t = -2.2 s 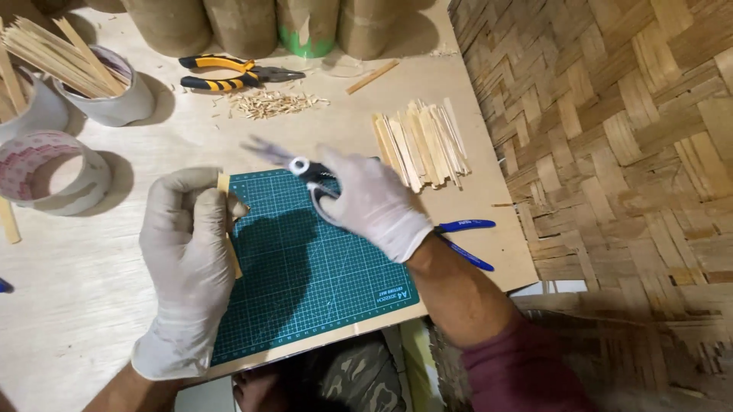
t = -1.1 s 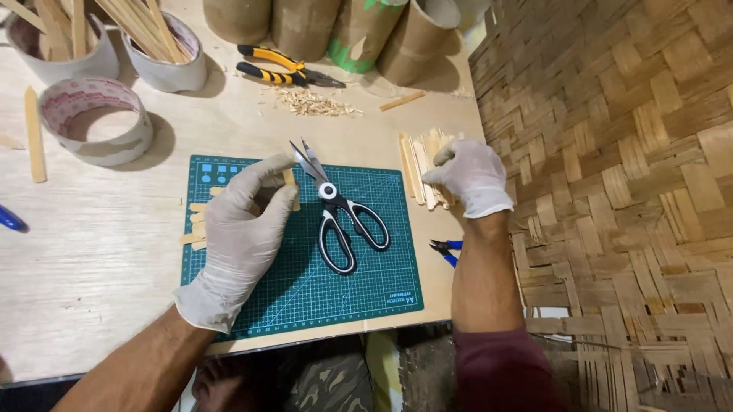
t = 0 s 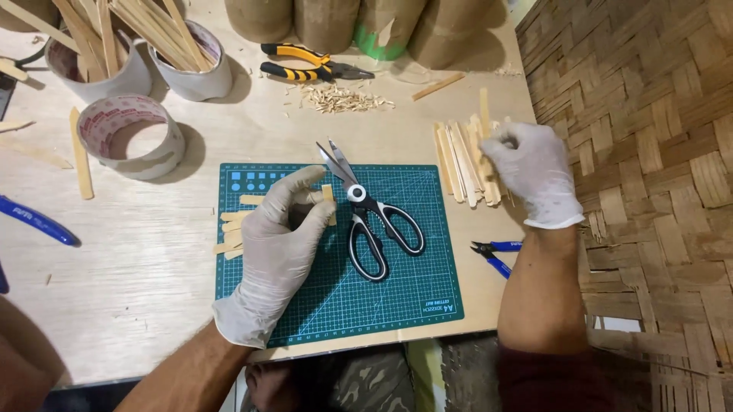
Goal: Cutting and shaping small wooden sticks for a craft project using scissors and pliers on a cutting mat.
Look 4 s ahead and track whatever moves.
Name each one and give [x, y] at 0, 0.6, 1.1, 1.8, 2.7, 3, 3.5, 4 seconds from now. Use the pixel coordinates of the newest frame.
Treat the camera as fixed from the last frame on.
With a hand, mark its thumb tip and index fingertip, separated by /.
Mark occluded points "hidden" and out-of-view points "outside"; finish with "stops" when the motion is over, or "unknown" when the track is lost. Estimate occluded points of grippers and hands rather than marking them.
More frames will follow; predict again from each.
wooden craft stick: [486, 124] [357, 168] [347, 185] [341, 194] [356, 186] [342, 204] stops
left hand: [339, 204]/[327, 172] [345, 211]/[336, 188] [339, 209]/[335, 190] [331, 210]/[327, 206] [343, 214]/[333, 208] [337, 217]/[326, 215] stops
right hand: [480, 152]/[483, 152] [355, 186]/[351, 189] [343, 197]/[340, 195] [333, 205]/[333, 194] [346, 201]/[348, 189] [334, 214]/[337, 200] [336, 212]/[334, 198] [333, 212]/[330, 184]

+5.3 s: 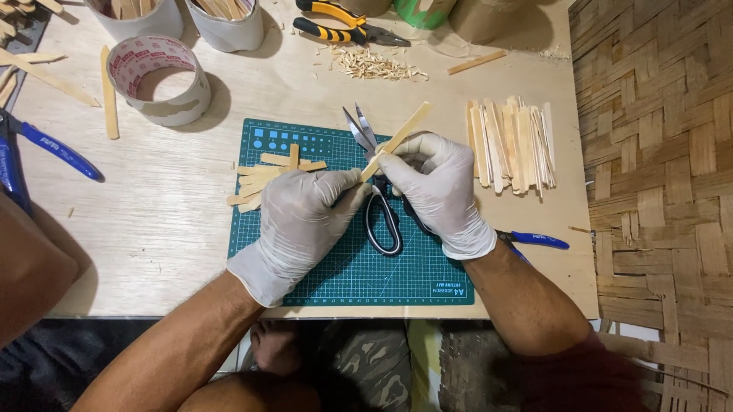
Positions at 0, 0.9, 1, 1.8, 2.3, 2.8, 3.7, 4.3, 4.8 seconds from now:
black and white scissors: [379, 190] [379, 190] [379, 190] [380, 178] [397, 166] [393, 156] [381, 183] stops
wooden craft stick: [391, 145] [385, 161] [385, 155] [281, 96] [322, 104] [291, 99] [349, 139] stops
left hand: [356, 181]/[357, 178] [368, 177]/[372, 175] [361, 173]/[369, 180] [301, 120]/[321, 128] [315, 130]/[333, 143] [290, 127]/[308, 140] [330, 152]/[347, 174] [335, 158]/[350, 182] [330, 153]/[343, 180]
right hand: [377, 159]/[385, 153] [367, 179]/[371, 163] [368, 176]/[371, 151] [387, 217]/[398, 163] [401, 193]/[397, 157] [416, 216]/[382, 152] [386, 236]/[372, 170] [374, 224]/[371, 188] [370, 218]/[369, 187]

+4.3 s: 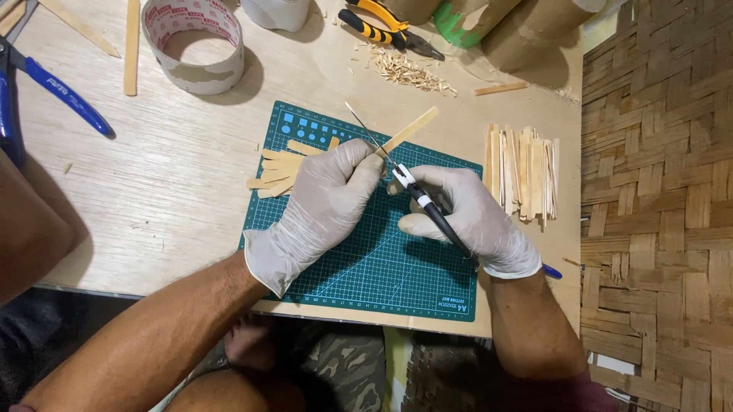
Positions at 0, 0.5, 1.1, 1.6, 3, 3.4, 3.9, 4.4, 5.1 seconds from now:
black and white scissors: [413, 189] [410, 189] [411, 191] [411, 190] [406, 189] [407, 190] [401, 189] [431, 157] [427, 144]
wooden craft stick: [396, 140] [392, 138] [398, 146] [397, 144] [388, 155] [383, 163] [374, 173] [383, 141] [359, 136]
left hand: [373, 154]/[384, 180] [369, 148]/[379, 177] [378, 157]/[382, 189] [374, 160]/[381, 188] [371, 169]/[381, 194] [370, 176]/[378, 191] [369, 175]/[378, 191] [368, 138]/[391, 154] [324, 120]/[335, 113]
right hand: [397, 226]/[394, 190] [395, 220]/[393, 189] [394, 227]/[390, 190] [395, 223]/[393, 194] [402, 224]/[412, 232] [407, 210]/[428, 223] [397, 217]/[422, 229] [415, 184]/[425, 158] [412, 173]/[430, 141]

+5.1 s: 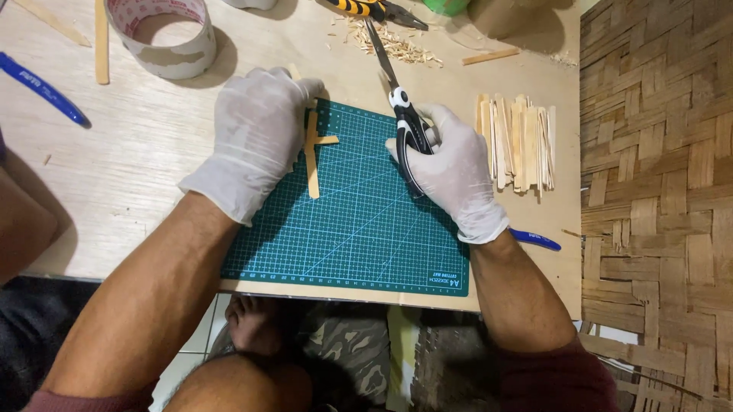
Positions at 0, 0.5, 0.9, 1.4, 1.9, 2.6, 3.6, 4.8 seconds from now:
black and white scissors: [403, 112] [418, 103] [406, 116] [447, 90] [439, 89] [397, 114] stops
short wooden stick: hidden hidden hidden [349, 115] [335, 109] [366, 152] [369, 153] [367, 146]
wooden craft stick: [329, 105] [317, 104] [343, 135] [350, 112] [305, 124] [239, 140] stops
short round-tipped wooden stick piece: [295, 76] [329, 100] [375, 131] [398, 118] [401, 117] [381, 146] [376, 148] [374, 141]
left hand: [300, 96]/[311, 88] [340, 107]/[350, 97] [370, 138]/[376, 132] [339, 118]/[363, 118] [333, 113]/[341, 94] [367, 159]/[365, 150] [365, 156]/[369, 151] [360, 152]/[362, 154]
right hand: [393, 145]/[410, 111] [390, 138]/[416, 87] [375, 141]/[400, 97] [415, 121]/[440, 81] [413, 114]/[435, 73] [385, 140]/[393, 96] [380, 151]/[382, 113] [377, 147]/[384, 104]

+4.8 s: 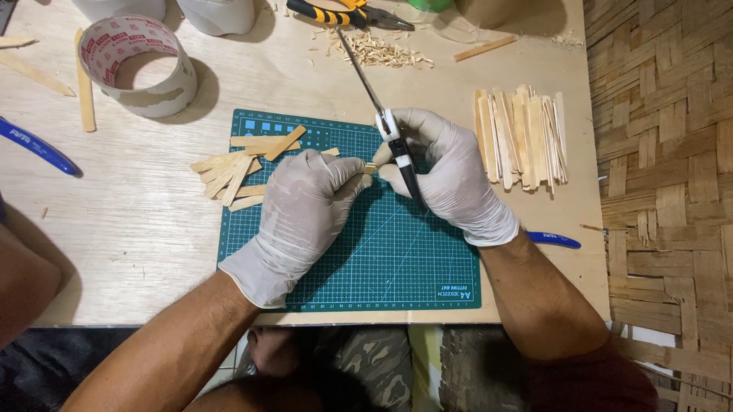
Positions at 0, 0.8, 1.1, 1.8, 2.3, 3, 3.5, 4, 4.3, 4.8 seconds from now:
black and white scissors: [394, 137] [388, 151] [432, 127] [411, 148] [385, 146] stops
short round-tipped wooden stick piece: [372, 167] [375, 177] [393, 196] [388, 193] [378, 172] [382, 176] [380, 175] [378, 170] [380, 173] [374, 172]
left hand: [361, 174]/[363, 177] [373, 184]/[367, 185] [384, 197]/[391, 193] [389, 215]/[395, 194] [379, 185]/[378, 169] [375, 185]/[370, 186] [373, 180]/[362, 193] [370, 183]/[364, 188] [374, 188]/[370, 186] [367, 185]/[364, 181]
right hand: [377, 169]/[381, 124] [375, 175]/[379, 130] [397, 188]/[411, 133] [385, 197]/[385, 142] [374, 171]/[377, 123] [376, 184]/[383, 126] [370, 187]/[378, 129] [382, 188]/[383, 122] [385, 184]/[383, 126] [376, 183]/[376, 130]

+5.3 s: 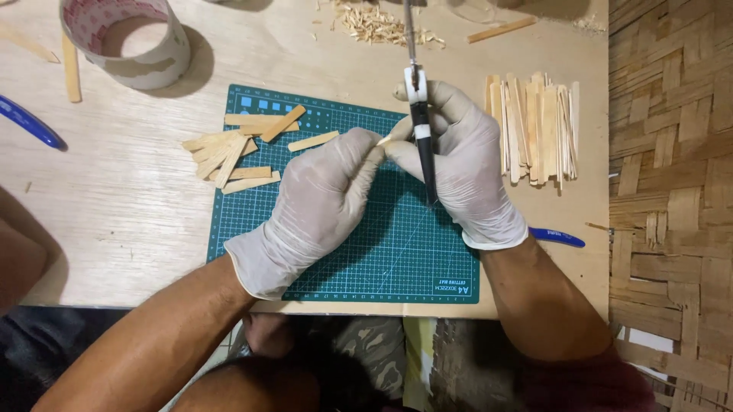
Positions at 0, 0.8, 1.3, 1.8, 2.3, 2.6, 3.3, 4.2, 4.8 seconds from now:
black and white scissors: [418, 105] [396, 153] [397, 155] [399, 157] [394, 159] [396, 161] [392, 156] [537, 47] [589, 66]
short wooden stick: [381, 142] [336, 115] [340, 117] [343, 120] [340, 119] [353, 130] [349, 125] [332, 130] [319, 118]
short round-tipped wooden stick piece: [385, 140] [340, 110] [343, 113] [345, 117] [342, 116] [355, 127] [351, 123] hidden hidden
left hand: [376, 153]/[380, 152] [327, 112]/[353, 136] [330, 116]/[355, 136] [334, 122]/[355, 144] [334, 120]/[351, 146] [347, 131]/[360, 160] [343, 130]/[359, 155] [323, 140]/[324, 121] [315, 118]/[298, 107]
right hand: [391, 152]/[399, 94] [384, 199]/[376, 151] [385, 199]/[379, 156] [388, 199]/[381, 165] [383, 198]/[380, 167] [379, 204]/[375, 170] [382, 195]/[380, 172] [500, 85]/[530, 41] [564, 104]/[587, 75]

